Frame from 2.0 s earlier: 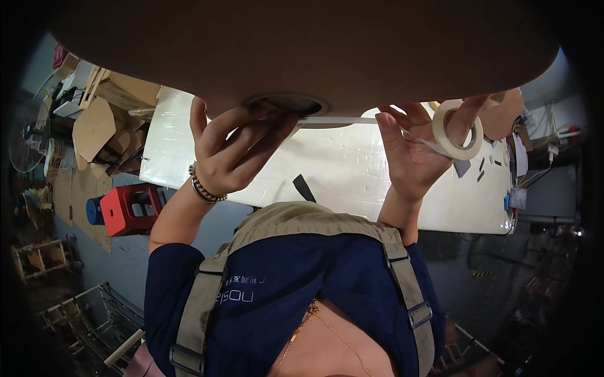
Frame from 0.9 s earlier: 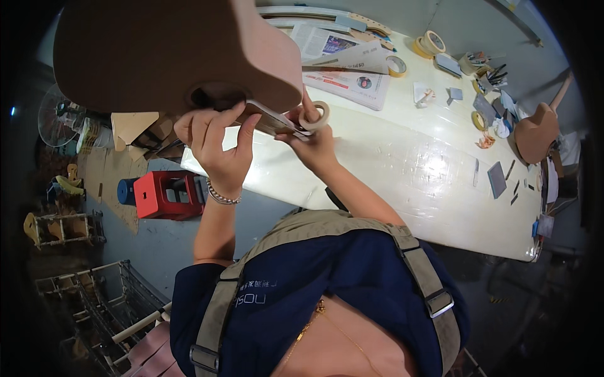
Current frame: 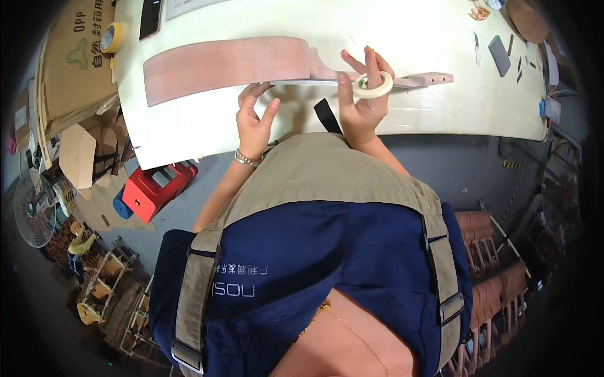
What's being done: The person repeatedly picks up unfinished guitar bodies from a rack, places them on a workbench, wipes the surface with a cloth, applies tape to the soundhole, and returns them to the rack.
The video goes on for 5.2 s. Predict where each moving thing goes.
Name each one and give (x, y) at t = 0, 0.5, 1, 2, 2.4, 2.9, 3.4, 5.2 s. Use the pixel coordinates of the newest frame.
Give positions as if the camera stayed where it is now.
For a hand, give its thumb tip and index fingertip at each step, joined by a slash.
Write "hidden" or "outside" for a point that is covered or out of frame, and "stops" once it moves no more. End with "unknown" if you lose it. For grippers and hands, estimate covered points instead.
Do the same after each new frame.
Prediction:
unfinished guitar with yellow-taped fretboard: (269, 62) (269, 63) (269, 62) (276, 66) (267, 69) (253, 60) (329, 75) (238, 84)
narrow white tape roll: (373, 85) (363, 79) (449, 96) (439, 93) (436, 92) (434, 83) (433, 134) (458, 105)
left hand: (278, 101)/(269, 86) (264, 96)/(267, 88) (253, 96)/(258, 87) (306, 104)/(326, 78) (366, 105)/(395, 87) (386, 82)/(380, 82) (369, 77)/(369, 76) (229, 101)/(232, 70)
right hand: (340, 75)/(364, 48) (342, 76)/(356, 52) (437, 89)/(454, 82) (424, 88)/(442, 78) (421, 87)/(441, 76) (412, 80)/(429, 71) (424, 117)/(431, 118) (379, 98)/(382, 73)

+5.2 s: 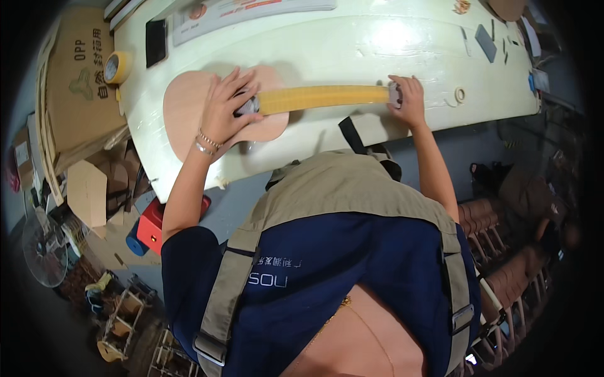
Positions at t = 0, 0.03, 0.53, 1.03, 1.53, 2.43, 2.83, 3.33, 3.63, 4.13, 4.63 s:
unfinished guitar with yellow-taped fretboard: (260, 103) (259, 104) (258, 108) (248, 110) (234, 114) (224, 115) (225, 116) (229, 113) (244, 110) (240, 101) (417, 172)
left hand: (254, 119)/(255, 88) (255, 118)/(258, 90) (270, 117)/(276, 97) (269, 119)/(270, 87) (305, 111)/(305, 89) (384, 89)/(380, 85) (375, 104)/(369, 85) (305, 110)/(302, 89) (251, 120)/(248, 98) (171, 117)/(171, 127) (365, 191)/(391, 147)
right hand: (388, 101)/(387, 77) (389, 101)/(388, 76) (391, 101)/(390, 78) (387, 100)/(387, 76) (385, 98)/(385, 78) (374, 97)/(376, 79) (373, 98)/(375, 78) (381, 99)/(381, 77) (381, 98)/(387, 74) (343, 84)/(325, 82) (487, 277)/(485, 292)

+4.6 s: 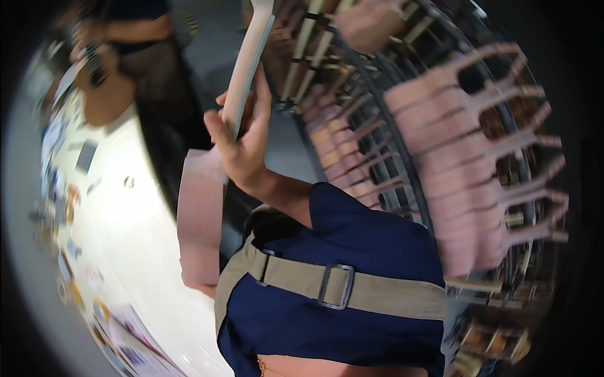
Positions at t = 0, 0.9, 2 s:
unfinished guitar with yellow-taped fretboard: (204, 188) (408, 66) (420, 72)
unfinished pinkish wooden guitar: (370, 23) (370, 23) (369, 9)
left hand: (226, 264)/(181, 255) (265, 172)/(242, 156) (250, 186)/(227, 187)
right hand: (207, 117)/(256, 67) (448, 35)/(469, 32) outside/(405, 2)

